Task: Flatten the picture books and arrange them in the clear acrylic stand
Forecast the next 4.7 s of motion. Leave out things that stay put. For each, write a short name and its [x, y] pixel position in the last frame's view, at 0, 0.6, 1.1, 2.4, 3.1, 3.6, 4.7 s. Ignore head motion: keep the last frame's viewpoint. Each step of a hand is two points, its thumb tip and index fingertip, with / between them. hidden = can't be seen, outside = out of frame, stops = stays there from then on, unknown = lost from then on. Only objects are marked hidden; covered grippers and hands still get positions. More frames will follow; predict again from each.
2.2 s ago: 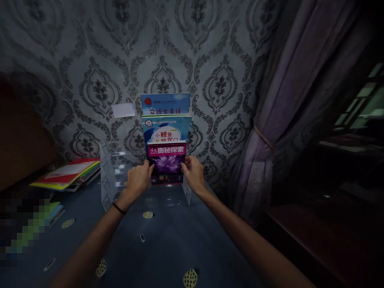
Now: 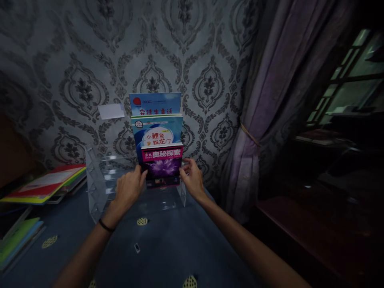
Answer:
blue Earth picture book with black back cover: [8, 224] [8, 224] [8, 224] outside outside outside outside
left hand: [145, 172]/[140, 174] [145, 175]/[141, 175] [140, 185]/[139, 184] outside outside [73, 275]/[86, 254] outside
right hand: [181, 169]/[182, 161] [182, 173]/[183, 165] [179, 187]/[183, 178] [94, 286]/[103, 285] [104, 271]/[110, 263] [116, 278]/[112, 270] [103, 274]/[105, 248]

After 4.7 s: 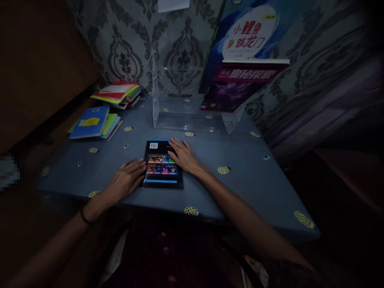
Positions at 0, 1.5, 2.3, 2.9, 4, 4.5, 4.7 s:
blue Earth picture book with black back cover: [163, 165] [162, 162] [158, 162] [172, 155] [168, 173] [170, 172] [172, 173]
left hand: [143, 175]/[150, 167] [172, 193]/[182, 187] [149, 160]/[146, 150] [161, 157]/[161, 142] [151, 165]/[162, 160] [158, 162]/[164, 158] [174, 161]/[180, 154]
right hand: [169, 151]/[167, 142] [177, 177]/[168, 169] [182, 182]/[174, 175] [185, 161]/[183, 156] [158, 162]/[147, 151] [187, 153]/[177, 146] [187, 152]/[177, 146]

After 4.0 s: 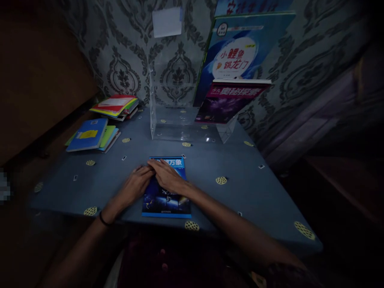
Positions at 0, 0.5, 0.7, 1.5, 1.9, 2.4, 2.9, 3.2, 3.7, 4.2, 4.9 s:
blue Earth picture book with black back cover: [167, 187] [166, 187] [166, 185] [167, 185] [164, 186] [165, 183] [176, 162] [172, 162] [170, 160] [172, 174] [157, 180]
left hand: [149, 177]/[159, 172] [156, 174]/[162, 169] [172, 173]/[177, 165] [159, 194]/[166, 183] [153, 189]/[157, 176] [151, 179]/[149, 164] [157, 155]/[160, 152] [154, 149]/[158, 149] [154, 150]/[154, 144] [175, 160]/[171, 151] [169, 175]/[165, 184]
right hand: [156, 174]/[145, 163] [184, 164]/[174, 157] [185, 162]/[174, 157] [179, 169]/[169, 163] [166, 203]/[157, 193] [179, 202]/[176, 185] [189, 172]/[182, 166] [182, 172]/[177, 170] [182, 162]/[178, 167] [177, 160]/[178, 172] [172, 174]/[168, 182]

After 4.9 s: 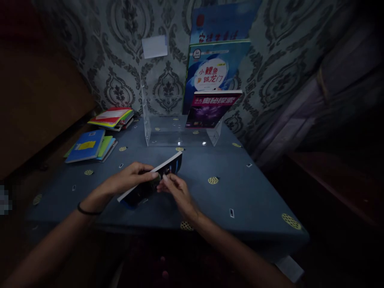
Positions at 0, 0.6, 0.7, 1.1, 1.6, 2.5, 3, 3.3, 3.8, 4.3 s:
blue Earth picture book with black back cover: [151, 181] [153, 176] [153, 177] [156, 181] [156, 180] [154, 183] [157, 186] [155, 184] [157, 182] [157, 175]
left hand: [161, 175]/[159, 184] [156, 190]/[158, 188] [157, 191]/[158, 189] [155, 188]/[155, 193] [157, 190]/[158, 193] [158, 202]/[159, 194] unknown
right hand: [164, 174]/[162, 183] [181, 163]/[177, 170] [180, 166]/[178, 170] [182, 172]/[178, 173] [186, 171]/[182, 173] [183, 181]/[181, 187] [180, 191]/[181, 193] [169, 176]/[169, 174] [172, 172]/[166, 171] [173, 175]/[167, 174]

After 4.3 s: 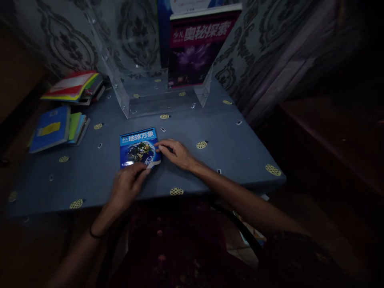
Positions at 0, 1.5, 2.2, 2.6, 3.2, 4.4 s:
blue Earth picture book with black back cover: [140, 150] [141, 158] [164, 137] [171, 133] [189, 85] [195, 51]
left hand: [149, 169]/[150, 172] [125, 151]/[122, 144] [144, 118]/[150, 118] [152, 107]/[157, 111] [162, 81]/[160, 92] [170, 56]/[168, 51]
right hand: [158, 147]/[152, 146] [152, 164]/[148, 152] [182, 123]/[178, 122] [189, 116]/[189, 123] [213, 87]/[211, 96] [217, 48]/[217, 48]

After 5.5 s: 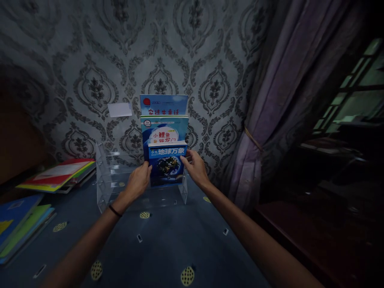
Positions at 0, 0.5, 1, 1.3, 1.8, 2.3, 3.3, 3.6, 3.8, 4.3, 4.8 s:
blue book with yellow patch: [9, 220] [9, 220] [9, 220] [9, 220] [9, 220] [9, 220] [9, 220] outside [2, 224] [3, 218] [30, 268]
left hand: [150, 167]/[150, 172] [150, 166]/[150, 171] [150, 165]/[150, 170] [150, 165]/[151, 170] [150, 166]/[150, 170] [150, 168]/[150, 172] [88, 219]/[91, 212] [19, 238]/[23, 223] outside outside outside
right hand: [181, 156]/[182, 153] [181, 158]/[184, 161] [181, 158]/[183, 161] [182, 157]/[184, 164] [183, 158]/[183, 165] [184, 159]/[184, 167] [174, 218]/[178, 210] [175, 223]/[177, 216] [173, 228]/[174, 223] [152, 243]/[152, 240] [135, 249]/[136, 246]

